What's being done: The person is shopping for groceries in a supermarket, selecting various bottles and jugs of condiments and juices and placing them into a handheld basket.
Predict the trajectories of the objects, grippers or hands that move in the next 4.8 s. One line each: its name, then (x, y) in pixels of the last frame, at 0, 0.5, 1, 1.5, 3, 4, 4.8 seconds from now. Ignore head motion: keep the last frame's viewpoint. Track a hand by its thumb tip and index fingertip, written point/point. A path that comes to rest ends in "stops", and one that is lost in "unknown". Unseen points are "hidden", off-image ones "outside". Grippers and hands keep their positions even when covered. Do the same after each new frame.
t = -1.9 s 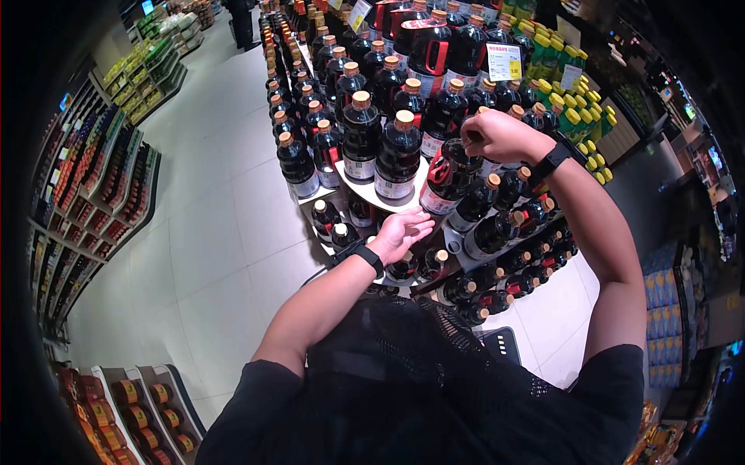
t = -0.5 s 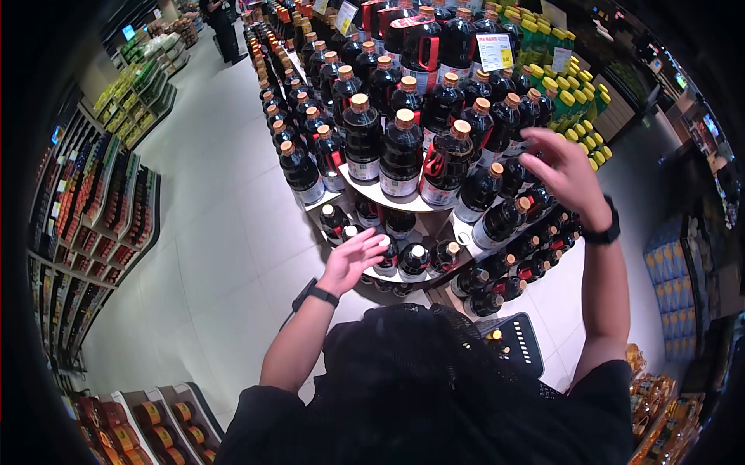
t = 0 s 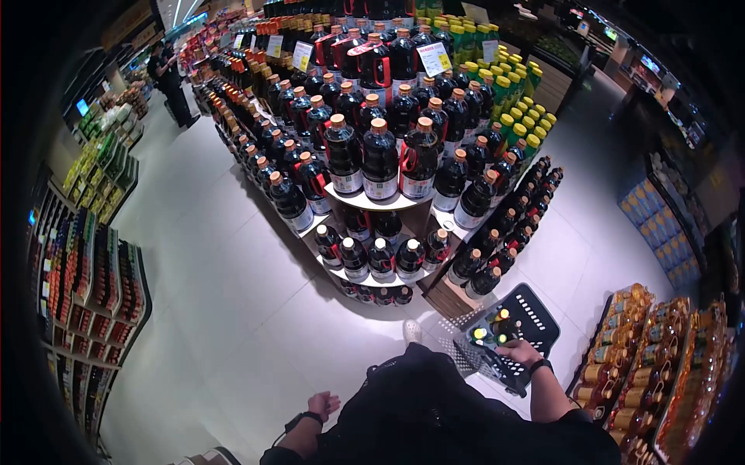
dark plastic shopping basket: (510, 337) (501, 356) (507, 375) (470, 394) (362, 372) (280, 326) (253, 288)
left hand: (327, 393)/(331, 394) (340, 415)/(344, 412) outside/(338, 464) outside (186, 351)/(192, 352) (160, 276)/(165, 279) (162, 240)/(166, 241)
right hand: (498, 351)/(503, 351) (505, 385)/(510, 385) (489, 397)/(499, 395) (452, 415)/(465, 417) (337, 385)/(345, 387) (239, 322)/(246, 328) (213, 266)/(218, 271)

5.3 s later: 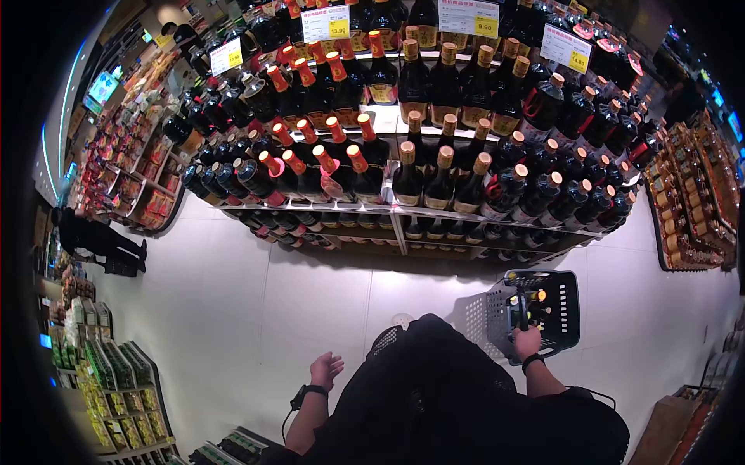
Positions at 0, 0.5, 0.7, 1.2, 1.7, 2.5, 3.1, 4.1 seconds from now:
dark plastic shopping basket: (533, 315) (509, 315) (496, 317) (485, 318) stops
soy sauce bottle with red neck and yellow label: (499, 328) (499, 328) (499, 328) (499, 328) (499, 328) (491, 327) (500, 330) (347, 296)
left hand: (329, 354)/(332, 353) (309, 338)/(310, 334) (298, 316)/(303, 317) (305, 318)/(310, 319) (330, 332)/(332, 330) (380, 334)/(373, 335) (378, 328)/(377, 328) (326, 262)/(363, 275)
right hand: (517, 331)/(518, 333) (473, 339)/(477, 338) (455, 343)/(463, 340) (433, 347)/(442, 350) (489, 324)/(489, 333) (494, 326)/(490, 331) (501, 335)/(500, 346) (392, 300)/(398, 294)

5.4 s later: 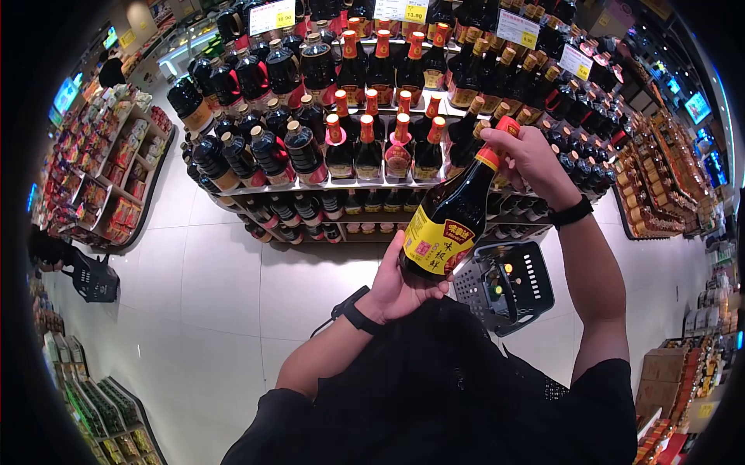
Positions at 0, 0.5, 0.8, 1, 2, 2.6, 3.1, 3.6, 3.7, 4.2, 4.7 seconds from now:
soy sauce bottle with red neck and yellow label: (454, 213) (475, 94) (474, 48) (463, 48) (443, 73) stops
left hand: (395, 230)/(450, 245) (410, 166)/(424, 159) (346, 192)/(353, 191) (330, 246)/(332, 249) (341, 282)/(343, 285) (338, 282)/(344, 286) (335, 267)/(336, 267) (338, 233)/(340, 234) (341, 245)/(341, 246) (344, 275)/(344, 276) (338, 266)/(338, 268)
right hand: (485, 133)/(498, 155) (492, 38)/(501, 53) (481, 9)/(491, 15) (465, 14)/(476, 19) (441, 49)/(452, 53) (442, 48)/(452, 53) (455, 30)/(464, 36) (475, 45)/(485, 50) (476, 47)/(486, 54) stops

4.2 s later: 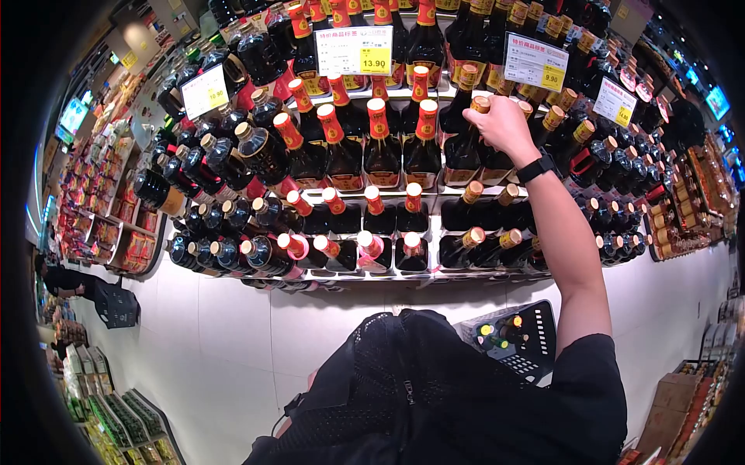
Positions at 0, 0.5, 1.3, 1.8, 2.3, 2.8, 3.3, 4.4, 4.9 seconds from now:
dark glass bottle with gold cap: (540, 135) (540, 135) (540, 135) (540, 135) (540, 135) (540, 135) (540, 135) (533, 155) (530, 155)
right hand: (467, 110)/(484, 121) (467, 114)/(485, 123) (464, 113)/(486, 128) (508, 104)/(527, 108) (514, 118)/(525, 132) (515, 120)/(525, 133) (545, 107)/(561, 123) (545, 123)/(552, 136) (573, 121)/(587, 133)

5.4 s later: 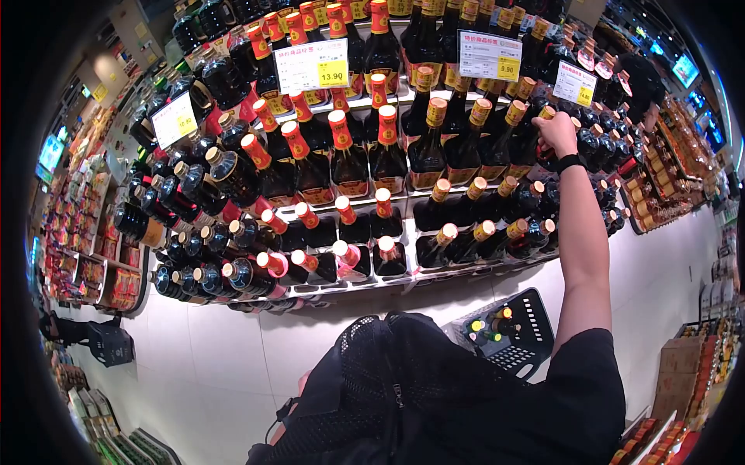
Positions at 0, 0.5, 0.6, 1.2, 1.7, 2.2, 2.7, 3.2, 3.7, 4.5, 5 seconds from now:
dark plastic shopping basket: (506, 332) (506, 332) (506, 332) (500, 356) (501, 362) (500, 367) (479, 382) (433, 401) (401, 406) (348, 393) (296, 388)
left hand: (323, 373)/(324, 370) (326, 380)/(327, 376) (325, 382)/(325, 379) (326, 413)/(330, 412) (337, 434)/(341, 432) outside outside outside (256, 464)/(260, 462) (186, 400)/(192, 400) (170, 376)/(176, 377)
right hand: (534, 120)/(543, 133) (543, 119)/(551, 127) (552, 129)/(564, 129) (501, 375)/(507, 369) (483, 388)/(485, 391) (471, 393)/(474, 397) (443, 412)/(447, 413) (413, 423)/(414, 422) (384, 425)/(386, 421) (335, 412)/(337, 413) (281, 410)/(282, 412)

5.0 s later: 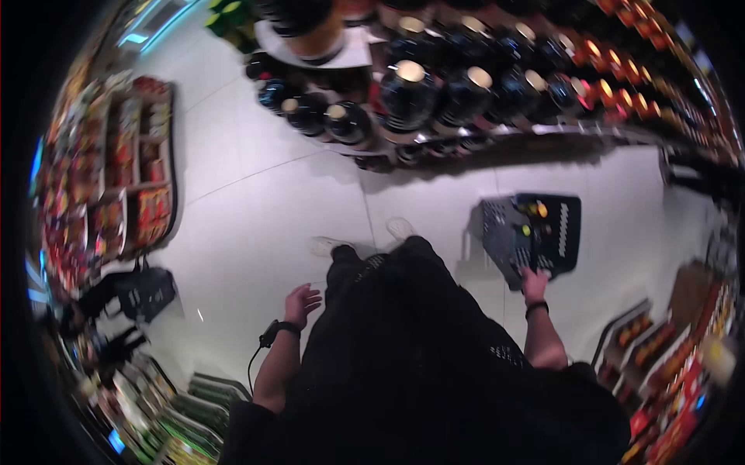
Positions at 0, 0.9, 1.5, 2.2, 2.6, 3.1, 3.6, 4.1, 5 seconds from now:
dark plastic shopping basket: (531, 237) (400, 245) (358, 221) (328, 217) (326, 225) (356, 230) stops
large soy sauce jug with orange label: hidden (389, 227) (389, 227) (389, 227) (389, 227) (398, 228) (393, 229) (319, 242) (137, 151)
left hand: (307, 288)/(311, 286) (218, 264)/(225, 264) (191, 218)/(198, 218) (187, 154)/(194, 151) (188, 156)/(198, 148) (211, 164)/(213, 162) (212, 165)/(217, 163) (208, 154)/(217, 154) (135, 120)/(147, 141)
right hand: (523, 267)/(522, 269) (383, 277)/(384, 284) (315, 269)/(319, 274) (252, 238)/(258, 244) (236, 232)/(245, 239) (390, 223)/(396, 237) (393, 232)/(398, 238) (318, 259)/(339, 261) (78, 149)/(85, 137)

